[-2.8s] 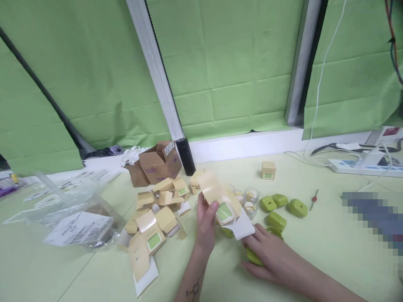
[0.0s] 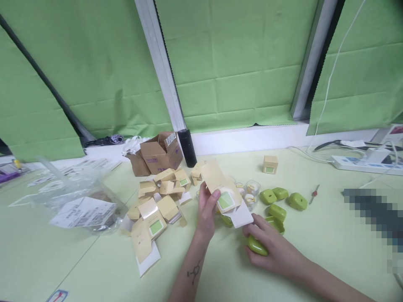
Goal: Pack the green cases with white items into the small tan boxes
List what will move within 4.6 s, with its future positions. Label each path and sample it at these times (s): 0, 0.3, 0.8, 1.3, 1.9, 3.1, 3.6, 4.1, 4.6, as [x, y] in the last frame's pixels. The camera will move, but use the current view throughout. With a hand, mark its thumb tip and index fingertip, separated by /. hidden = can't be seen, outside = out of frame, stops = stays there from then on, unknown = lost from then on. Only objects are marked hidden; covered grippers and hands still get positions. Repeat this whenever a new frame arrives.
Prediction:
small tan box with green label: [224, 194] [224, 194] [224, 194] [224, 194] [223, 195] [253, 215] [242, 208] [246, 209] [254, 215]
left hand: [218, 192]/[213, 178] [218, 191]/[213, 178] [216, 191]/[212, 179] [217, 191]/[213, 178] [217, 191]/[213, 177] [246, 201]/[250, 197] [236, 198]/[236, 191] [240, 200]/[236, 189] [253, 209]/[246, 194]
right hand: [255, 247]/[249, 245] [252, 247]/[248, 245] [250, 245]/[248, 242] [254, 247]/[250, 245] [250, 247]/[249, 247] [268, 201]/[260, 190] [266, 262]/[247, 228] [260, 229]/[253, 228] [259, 233]/[257, 192]

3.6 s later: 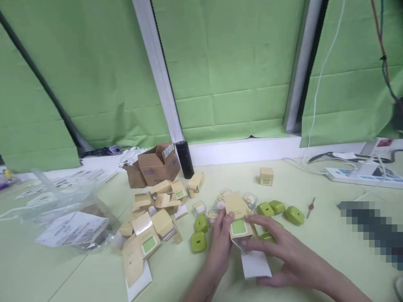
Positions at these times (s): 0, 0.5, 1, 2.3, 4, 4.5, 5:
small tan box with green label: [239, 223] [243, 224] [251, 230] [256, 237] [257, 181] stops
green case lid: [267, 239] [267, 239] [267, 239] hidden [270, 239] [259, 232] [270, 256]
left hand: [232, 213]/[233, 204] [236, 214]/[232, 203] [249, 224]/[242, 208] [259, 235]/[249, 214] [271, 249]/[270, 232] [259, 245]/[260, 224] [272, 270]/[271, 250]
right hand: [264, 284]/[244, 246] [258, 246]/[251, 245] [257, 251]/[253, 206] [257, 228]/[246, 220] outside/[395, 217] outside/[400, 219] outside/[397, 223]

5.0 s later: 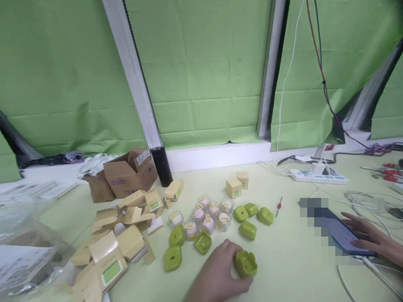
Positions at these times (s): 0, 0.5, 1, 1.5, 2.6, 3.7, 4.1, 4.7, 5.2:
green case lid: [245, 263] [245, 263] [245, 263] [245, 263] [250, 257] [233, 240] [238, 239] [245, 238] [246, 240]
clear plastic case base: [224, 222] [224, 222] [234, 227] hidden [232, 229] stops
white rounded item: [224, 220] [224, 220] [235, 225] hidden [271, 225] [269, 237] [269, 239] [268, 241] [266, 243]
left hand: [246, 278]/[245, 257] [228, 233]/[226, 218] [230, 239]/[231, 219] [232, 235]/[256, 215] [253, 277]/[258, 273] [239, 247]/[233, 233] [235, 235]/[230, 217] [247, 242]/[244, 235] [252, 247]/[244, 241]
right hand: [349, 236]/[340, 216] [318, 223]/[308, 211] [239, 221]/[232, 211] [246, 212]/[241, 215] [257, 209]/[251, 204] [256, 214]/[252, 215] [252, 225]/[252, 223] [250, 236]/[248, 241] [247, 238]/[246, 244]

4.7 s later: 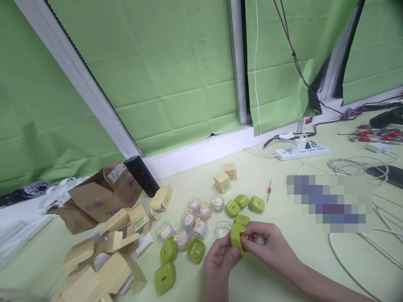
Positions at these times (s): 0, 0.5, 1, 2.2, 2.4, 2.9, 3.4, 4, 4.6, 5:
green case lid: [237, 238] [237, 242] [238, 244] [224, 237] [232, 245] [231, 260] [229, 266] [226, 259] [226, 256] [231, 219]
white rounded item: [259, 240] [258, 241] [260, 239] [247, 219] [246, 239] [238, 259] [239, 264] [229, 262] [225, 259] hidden
left hand: [237, 248]/[235, 238] [242, 253]/[235, 245] [238, 249]/[232, 250] [217, 235]/[228, 230] [220, 235]/[239, 237] [230, 246]/[244, 254] [230, 249]/[242, 253] [243, 264]/[232, 249] [234, 263]/[229, 243] [194, 230]/[193, 232]
right hand: [240, 238]/[239, 244] [238, 241]/[238, 247] [239, 243]/[237, 236] [247, 228]/[238, 208] [244, 250]/[240, 228] [235, 271]/[226, 259] [233, 284]/[227, 262] [245, 265]/[240, 266] [243, 278]/[232, 256] [230, 232]/[223, 212]

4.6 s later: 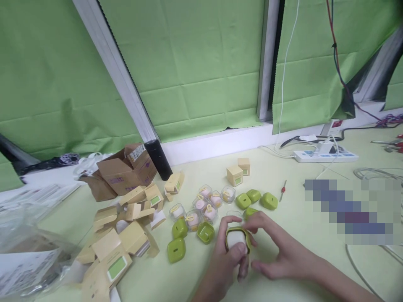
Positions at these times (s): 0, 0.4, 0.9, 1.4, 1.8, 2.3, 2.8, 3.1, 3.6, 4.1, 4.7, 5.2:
green case lid: [237, 238] [244, 206] [233, 221] [233, 221] [241, 207] [256, 186] [252, 199] [253, 203] [255, 202] [252, 195] hidden hidden
clear plastic case base: [234, 216] [234, 216] [230, 229] [232, 230] [239, 215] [252, 190] [249, 205] [249, 209] [254, 209] hidden hidden hidden
white rounded item: [236, 241] hidden hidden hidden hidden [250, 189] [248, 203] [249, 208] [253, 208] hidden hidden hidden
small tan box with green label: [137, 212] [137, 212] [137, 212] [131, 210] [160, 191] [243, 214] [232, 218] [229, 218] [238, 224] [252, 245] [234, 230] [225, 222]
small yellow loop: hidden [252, 205] hidden hidden hidden [266, 184] hidden hidden hidden hidden hidden hidden
left hand: [246, 245]/[240, 229] [208, 211]/[206, 212] [150, 221]/[140, 216] [135, 220]/[135, 206] [150, 194]/[149, 183] [237, 220]/[235, 204] [228, 222]/[212, 201] [225, 219]/[199, 207] [235, 225]/[211, 206] [247, 241]/[232, 215] unknown
right hand: [253, 260]/[244, 239] [242, 219]/[236, 200] [232, 230]/[223, 215] [232, 232]/[226, 219] [236, 215]/[232, 194] [261, 182]/[250, 175] [260, 191]/[245, 187] [258, 196]/[245, 191] [261, 195]/[248, 196] [247, 194]/[246, 204] [246, 206]/[239, 196] [239, 240]/[228, 242]

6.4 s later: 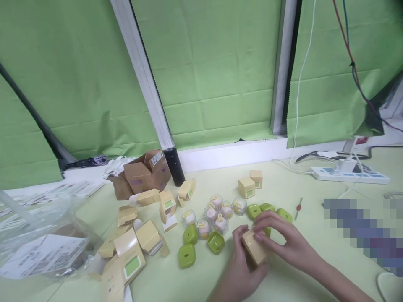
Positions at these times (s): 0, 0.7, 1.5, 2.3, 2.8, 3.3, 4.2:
small tan box with green label: [255, 247] [254, 248] [267, 200] [272, 191] stops
green case lid: [215, 242] [215, 242] [215, 242] [230, 254] [242, 243] [251, 235] [253, 236]
small yellow loop: [239, 206] [239, 206] [239, 206] [238, 205] [245, 220] hidden hidden
left hand: [267, 265]/[249, 230] [263, 266]/[239, 222] [253, 256]/[237, 217] [236, 264]/[237, 240] [246, 255]/[237, 230] [246, 238]/[247, 225] [244, 236]/[250, 231]
right hand: [259, 238]/[253, 233] [251, 233]/[246, 234] [268, 203]/[266, 190] [232, 203]/[231, 196] [244, 218]/[243, 214] [249, 231]/[248, 233] [250, 234]/[249, 239]

